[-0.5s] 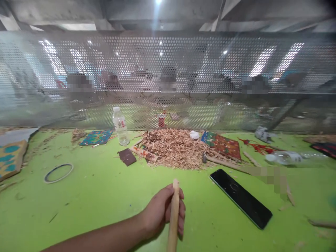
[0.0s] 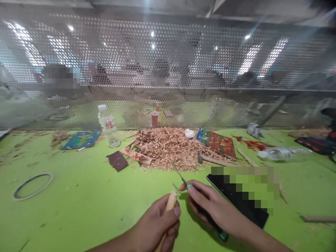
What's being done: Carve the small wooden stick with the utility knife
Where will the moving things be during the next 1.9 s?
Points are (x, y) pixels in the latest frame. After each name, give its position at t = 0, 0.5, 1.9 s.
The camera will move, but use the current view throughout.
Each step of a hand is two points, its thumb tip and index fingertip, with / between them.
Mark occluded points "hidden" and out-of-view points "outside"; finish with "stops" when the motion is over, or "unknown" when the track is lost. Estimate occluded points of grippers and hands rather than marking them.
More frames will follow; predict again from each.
pale wooden stick: (167, 217) (169, 211) (169, 207)
black and teal utility knife: (202, 209) (203, 210) (202, 216)
right hand: (186, 189)/(180, 193) (190, 215)/(180, 202) (188, 219)/(179, 205)

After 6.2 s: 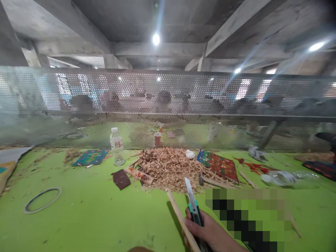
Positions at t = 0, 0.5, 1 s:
pale wooden stick: (182, 221) (183, 226) (186, 231)
right hand: (182, 220)/(180, 219) (183, 224)/(182, 224) (182, 223)/(189, 226)

